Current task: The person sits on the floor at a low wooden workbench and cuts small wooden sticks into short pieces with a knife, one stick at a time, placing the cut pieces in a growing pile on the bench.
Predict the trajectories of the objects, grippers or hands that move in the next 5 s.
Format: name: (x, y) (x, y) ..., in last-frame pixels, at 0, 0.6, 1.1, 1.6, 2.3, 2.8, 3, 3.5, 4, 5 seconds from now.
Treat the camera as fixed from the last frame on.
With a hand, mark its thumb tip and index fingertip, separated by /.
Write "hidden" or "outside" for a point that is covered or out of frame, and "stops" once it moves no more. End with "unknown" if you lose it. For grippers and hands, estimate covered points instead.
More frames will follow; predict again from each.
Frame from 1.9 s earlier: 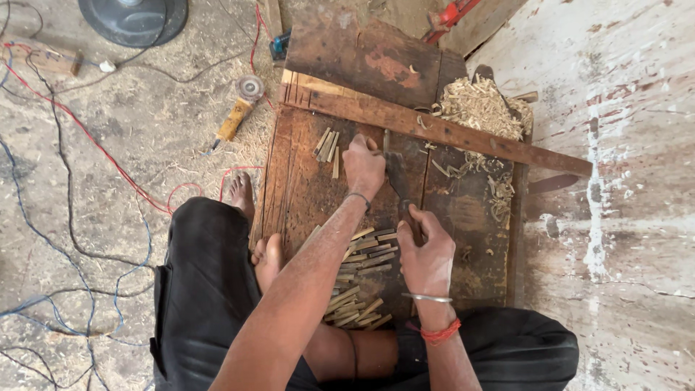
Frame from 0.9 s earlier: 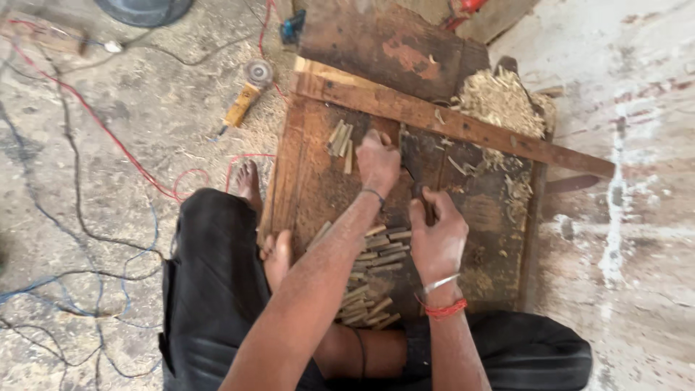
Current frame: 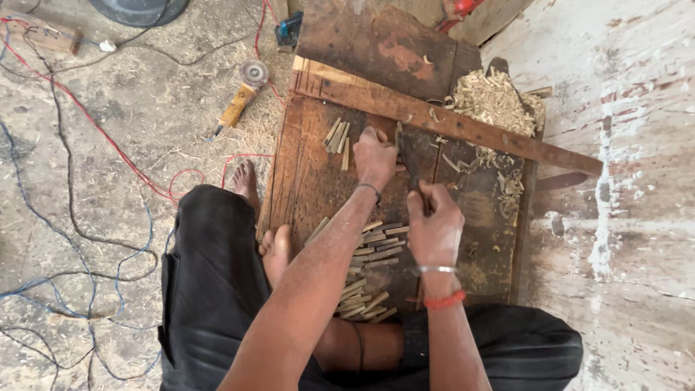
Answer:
dark wide-bladed chisel: (416, 181) (415, 181) (417, 179) (414, 165) (412, 188) stops
left hand: (392, 146)/(386, 141) (391, 147)/(386, 145) (390, 147)/(387, 145) (393, 142)/(387, 136) (389, 141)/(390, 132) (388, 146)/(383, 134) (383, 144)/(376, 130) stops
right hand: (414, 192)/(419, 186) (414, 195)/(423, 188) (412, 190)/(420, 181) (413, 181)/(418, 177) (413, 200)/(416, 190) (414, 203)/(417, 192) (414, 206)/(417, 195) (412, 203)/(419, 194) (413, 211)/(419, 202) (414, 204)/(421, 196)

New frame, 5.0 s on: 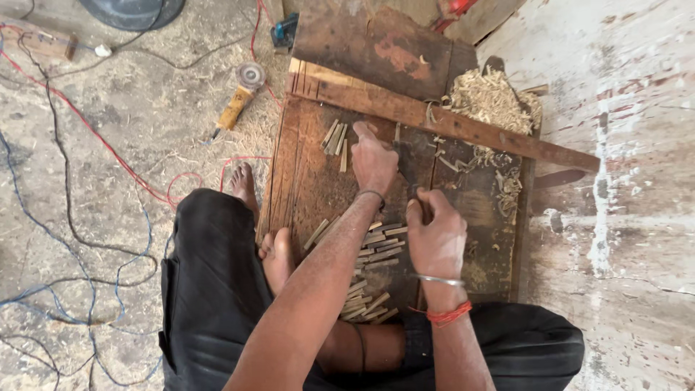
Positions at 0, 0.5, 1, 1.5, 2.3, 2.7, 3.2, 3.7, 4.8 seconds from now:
dark wide-bladed chisel: (414, 190) (410, 183) (412, 184) (410, 183) (407, 158) (423, 195) (425, 202) stops
small wooden stick: (397, 134) (398, 133) (398, 132) (398, 133) (398, 129) (397, 130) (382, 130) stops
left hand: (383, 148)/(370, 129) (383, 147)/(370, 127) (386, 146)/(370, 127) (384, 142)/(371, 127) (387, 140)/(371, 120) (389, 143)/(393, 121) (378, 138)/(378, 127) (374, 134)/(371, 127) (381, 134)/(381, 130)
right hand: (412, 204)/(419, 196) (410, 198)/(415, 192) (410, 191)/(416, 184) (408, 194)/(416, 186) (404, 172)/(409, 171) (422, 213)/(426, 205) stops

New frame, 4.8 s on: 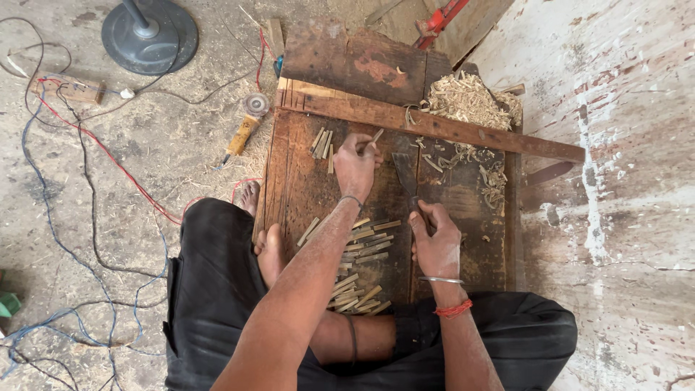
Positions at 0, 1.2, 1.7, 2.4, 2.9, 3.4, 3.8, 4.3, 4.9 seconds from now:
dark wide-bladed chisel: (414, 201) (411, 191) (400, 186) (403, 189) (403, 184) (404, 179) (401, 181) (398, 166) (417, 205)
left hand: (371, 144)/(372, 140) (373, 150)/(368, 143) (375, 155)/(366, 141) (375, 156)/(366, 145) (373, 156)/(365, 144) (376, 155)/(366, 144) (376, 152)/(367, 144) (383, 155)/(367, 142) (377, 148)/(383, 137)
right hand: (413, 214)/(417, 202) (412, 204)/(414, 194) (400, 188)/(405, 182) (404, 200)/(410, 194) (399, 193)/(404, 187) (402, 195)/(408, 190) (397, 192)/(403, 187) (394, 178)/(401, 176) (416, 216)/(423, 205)

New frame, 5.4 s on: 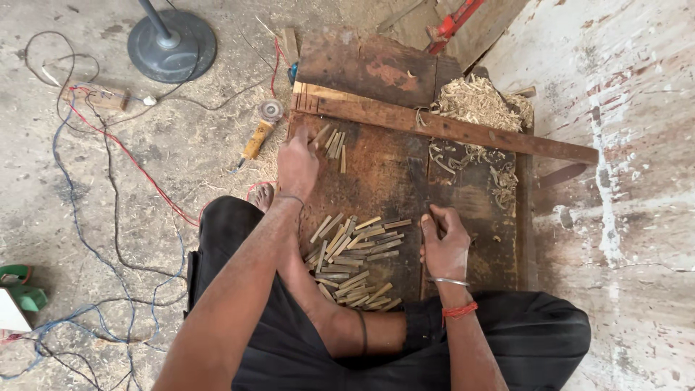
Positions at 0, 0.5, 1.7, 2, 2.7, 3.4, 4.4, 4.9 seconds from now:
small pale wooden stick: hidden hidden (389, 177) (386, 163) (388, 142) (397, 146) (392, 137) (378, 144)
left hand: (314, 141)/(311, 134) (374, 201)/(369, 202) (383, 164)/(392, 157) (372, 158)/(372, 156) (393, 144)/(375, 147) (398, 157)/(389, 146) (388, 148)/(391, 143) (372, 145)/(380, 143)

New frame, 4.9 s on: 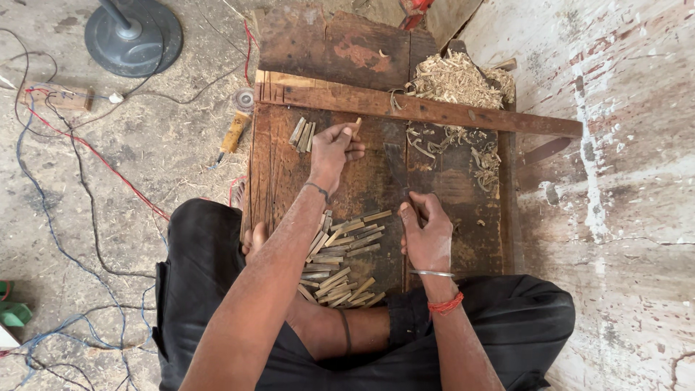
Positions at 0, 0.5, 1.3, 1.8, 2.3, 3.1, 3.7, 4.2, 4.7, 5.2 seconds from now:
dark wide-bladed chisel: (406, 194) (406, 196) (392, 171) (388, 170) (392, 184) (388, 186) (387, 177) (385, 161) (389, 177) (392, 184)
small pale wooden stick: (356, 128) (360, 127) (370, 129) stops
left hand: (350, 130)/(358, 127) (359, 139)/(362, 127) (366, 139)/(359, 130) (362, 140)/(354, 130) stops
right hand: (404, 205)/(408, 195) (405, 206)/(409, 195) (390, 183)/(393, 173) (387, 183)/(390, 175) (390, 193)/(392, 184) (387, 198)/(393, 190) (384, 188)/(390, 178) (386, 172)/(393, 168) (386, 184)/(394, 178) (390, 194)/(397, 186)

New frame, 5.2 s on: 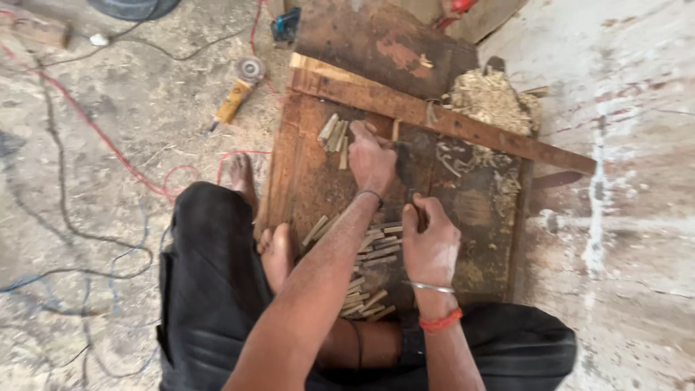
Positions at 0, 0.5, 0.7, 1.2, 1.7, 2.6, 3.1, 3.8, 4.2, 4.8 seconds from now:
dark wide-bladed chisel: (412, 195) (408, 180) (407, 174) (412, 186) (412, 166) (412, 181) (409, 180) (417, 167) (408, 185) (408, 186)
left hand: (382, 146)/(371, 129) (382, 148)/(369, 128) (384, 149)/(371, 130) (382, 144)/(368, 128) (389, 142)/(369, 127) (383, 142)/(370, 125) (384, 143)/(371, 126) (389, 140)/(379, 122) (386, 140)/(387, 129) (383, 140)/(382, 131)
right hand: (409, 206)/(416, 198) (405, 193)/(410, 188) (408, 188)/(413, 184) (409, 187)/(415, 180) (410, 180)/(417, 176) (412, 193)/(417, 188) (409, 187)/(415, 183) (412, 171)/(414, 166) (408, 198)/(412, 188) (405, 202)/(413, 181)

